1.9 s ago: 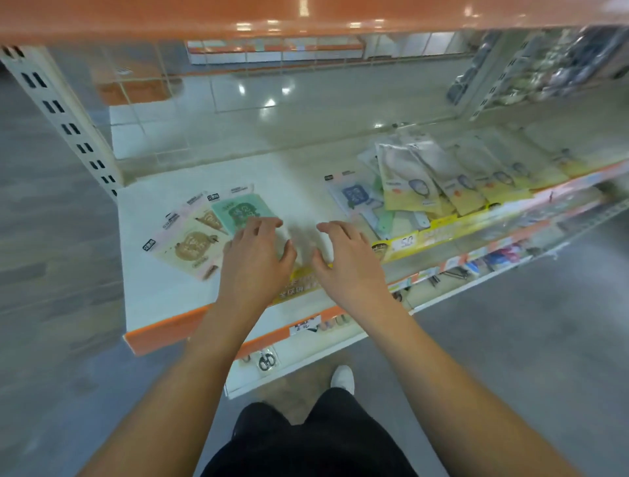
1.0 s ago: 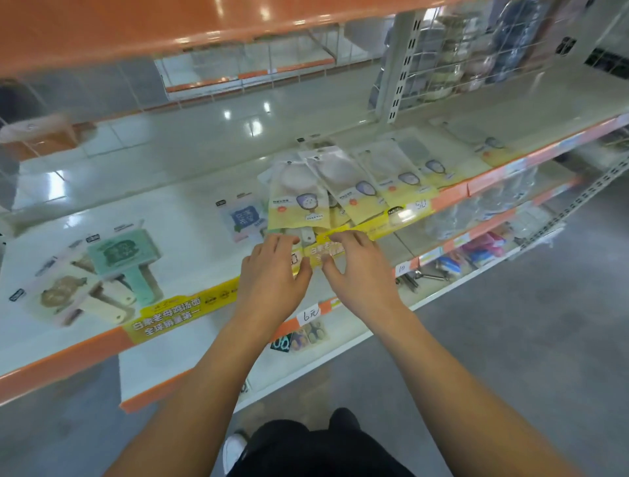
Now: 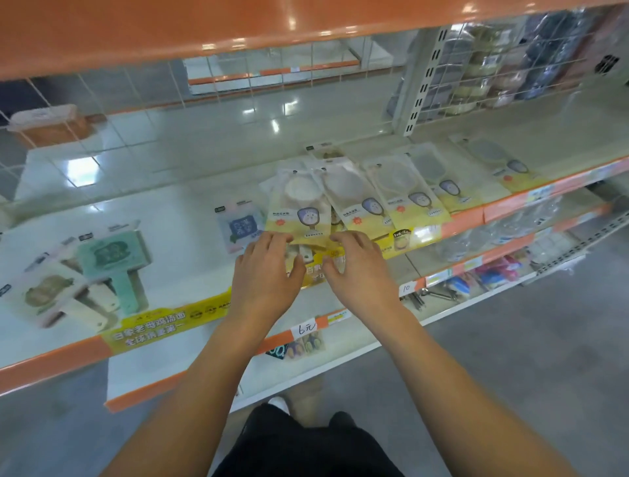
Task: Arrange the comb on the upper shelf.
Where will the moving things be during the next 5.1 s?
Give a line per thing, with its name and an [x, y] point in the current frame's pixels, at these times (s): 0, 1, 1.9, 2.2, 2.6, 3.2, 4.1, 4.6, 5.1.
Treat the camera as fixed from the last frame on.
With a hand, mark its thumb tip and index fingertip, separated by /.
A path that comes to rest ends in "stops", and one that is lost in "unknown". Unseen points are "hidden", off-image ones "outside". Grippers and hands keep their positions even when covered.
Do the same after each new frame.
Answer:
pink oval mirror in yellow pouch: [356, 197] [356, 197] [344, 191] [344, 184] [352, 192] [402, 196] [491, 186] [490, 177] [487, 176]
left hand: [298, 256]/[289, 240] [312, 203]/[305, 192] [322, 198]/[309, 193] [319, 202]/[304, 197] [320, 202]/[308, 195] [375, 207]/[366, 198] [484, 188]/[475, 182] [483, 176]/[472, 168] [477, 172]/[466, 166]
right hand: [327, 258]/[333, 239] [335, 200]/[348, 182] [338, 195]/[331, 181] [334, 188]/[329, 174] [343, 197]/[346, 185] [397, 205]/[404, 195] [498, 187]/[501, 176] [496, 177]/[498, 169] [492, 172]/[495, 165]

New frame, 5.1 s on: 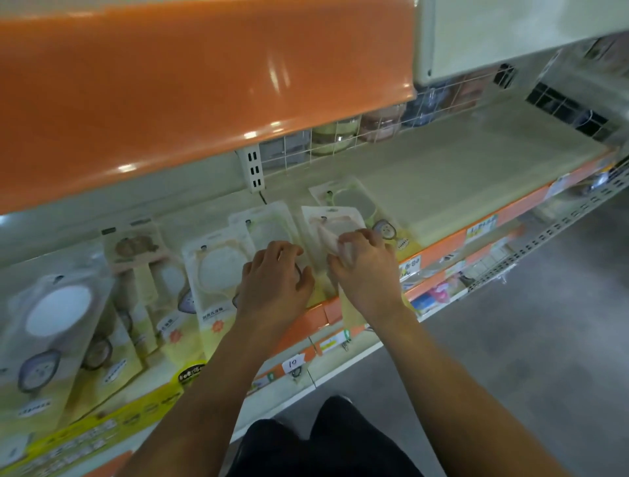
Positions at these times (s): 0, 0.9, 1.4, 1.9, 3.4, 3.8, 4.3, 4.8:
pink oval mirror in yellow pouch: [342, 251] [350, 218] [362, 214] stops
yellow oval mirror in yellow pouch: [219, 287] [219, 287] [219, 287] [219, 287] [219, 287] [221, 291] [205, 290] [219, 287]
left hand: [306, 266]/[299, 252] [311, 243]/[301, 230] [297, 254]/[282, 241] [242, 306]/[220, 299] [155, 327]/[147, 313] [151, 332]/[145, 318] [139, 337]/[131, 322] [164, 332]/[162, 313]
right hand: [333, 259]/[342, 244] [337, 224]/[343, 213] [314, 221]/[317, 196] [254, 264]/[248, 238] [187, 311]/[208, 267] [196, 310]/[207, 275] [196, 302]/[196, 288] [210, 303]/[214, 284]

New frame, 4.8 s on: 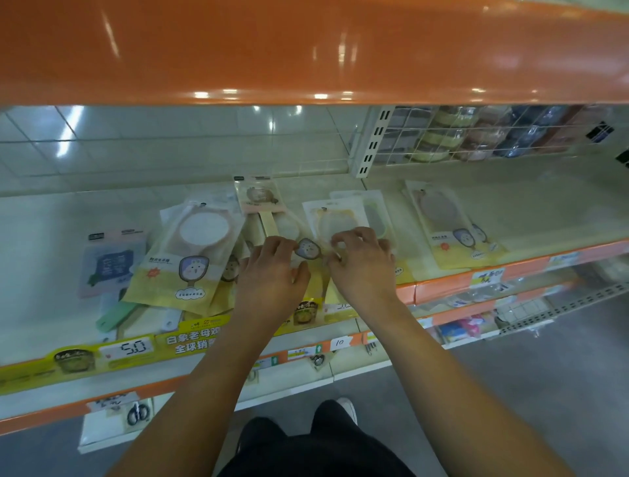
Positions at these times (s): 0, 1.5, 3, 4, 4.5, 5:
yellow oval mirror in yellow pouch: [342, 244] [448, 211] [465, 224] stops
green oval mirror in yellow pouch: [378, 228] [378, 228] [378, 228] [378, 228] [366, 233] [363, 233]
left hand: [300, 265]/[293, 252] [406, 233]/[396, 219] [377, 240]/[365, 225] [327, 244]/[316, 230] [321, 249]/[309, 239] [328, 253]/[315, 242]
right hand: [332, 255]/[334, 242] [434, 218]/[432, 207] [401, 225]/[405, 206] [351, 239]/[362, 214] [341, 250]/[352, 226] [354, 249]/[353, 232]

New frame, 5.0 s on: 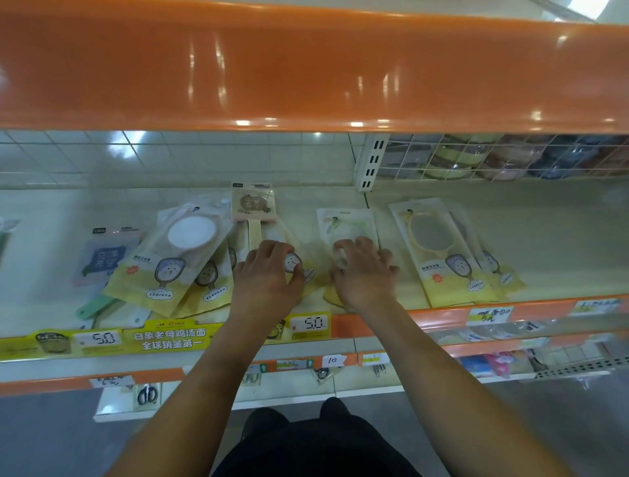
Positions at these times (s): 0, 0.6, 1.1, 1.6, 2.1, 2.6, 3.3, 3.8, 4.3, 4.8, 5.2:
green oval mirror in yellow pouch: [351, 251] [354, 244] [389, 238] [408, 221] [439, 235] [441, 240] [428, 256] [436, 252] [432, 254] [426, 257] [426, 257]
left hand: [297, 269]/[289, 256] [312, 269]/[306, 253] [353, 265]/[347, 248] [367, 256]/[364, 240] [380, 256]/[377, 241] [382, 251]/[378, 239] [384, 256]/[379, 240] [355, 259]/[344, 243] [374, 269]/[359, 255] [374, 271]/[361, 256] [326, 291]/[311, 275]
right hand: [334, 267]/[337, 248] [349, 258]/[345, 240] [387, 257]/[384, 240] [408, 240]/[407, 221] [431, 246]/[436, 231] [430, 244]/[438, 233] [407, 264]/[425, 246] [384, 254]/[395, 231] [397, 258]/[403, 233] [399, 263]/[403, 236] [345, 274]/[345, 246]

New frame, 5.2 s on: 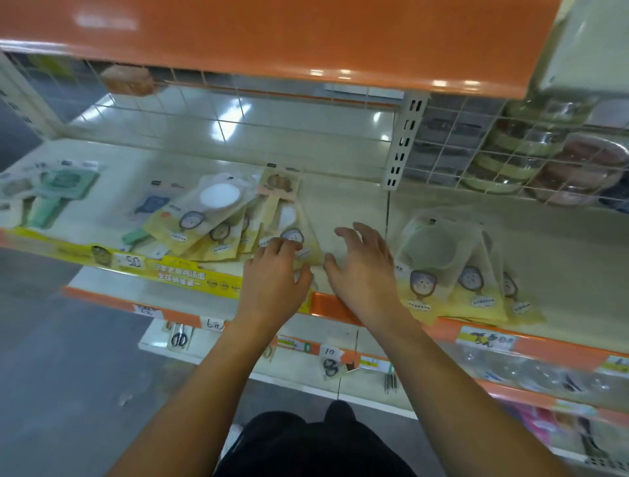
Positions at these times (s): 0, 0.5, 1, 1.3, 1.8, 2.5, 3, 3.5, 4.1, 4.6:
cream square cartoon hand mirror: [278, 186] [278, 186] [278, 186] [278, 186] [278, 186] [278, 186] [278, 186] [273, 185] [280, 190] [277, 200]
left hand: [305, 266]/[297, 249] [228, 276]/[224, 262] [146, 284]/[147, 265] [143, 271]/[143, 255] [173, 232]/[174, 222] [200, 208]/[205, 195] [208, 200]/[211, 187] [207, 198]/[211, 186] [219, 210]/[224, 198] [229, 223]/[232, 217]
right hand: [328, 255]/[338, 230] [254, 266]/[265, 239] [170, 273]/[191, 249] [175, 259]/[192, 238] [214, 225]/[230, 210] [242, 204]/[260, 192] [245, 191]/[263, 180] [248, 195]/[266, 185] [259, 204]/[275, 190] [258, 218]/[272, 200]

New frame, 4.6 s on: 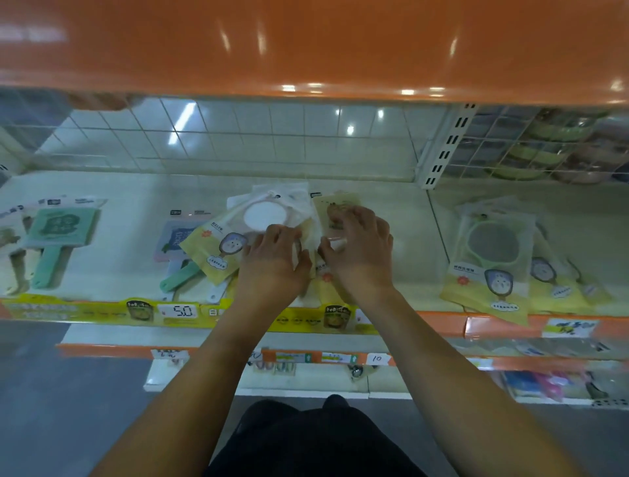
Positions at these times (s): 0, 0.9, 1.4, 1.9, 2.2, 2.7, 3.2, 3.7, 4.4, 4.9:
cream square cartoon hand mirror: [337, 216] [177, 235] [58, 265] [15, 256] outside outside outside outside stops
left hand: [304, 252]/[295, 243] [140, 298]/[134, 283] outside outside outside outside outside [17, 275]/[29, 250] [172, 270]/[176, 246] [176, 262]/[177, 247]
right hand: [324, 240]/[333, 218] [157, 268]/[168, 240] [15, 308]/[30, 277] outside outside outside outside [50, 276]/[74, 250] [204, 270]/[227, 250] [231, 247]/[252, 226]

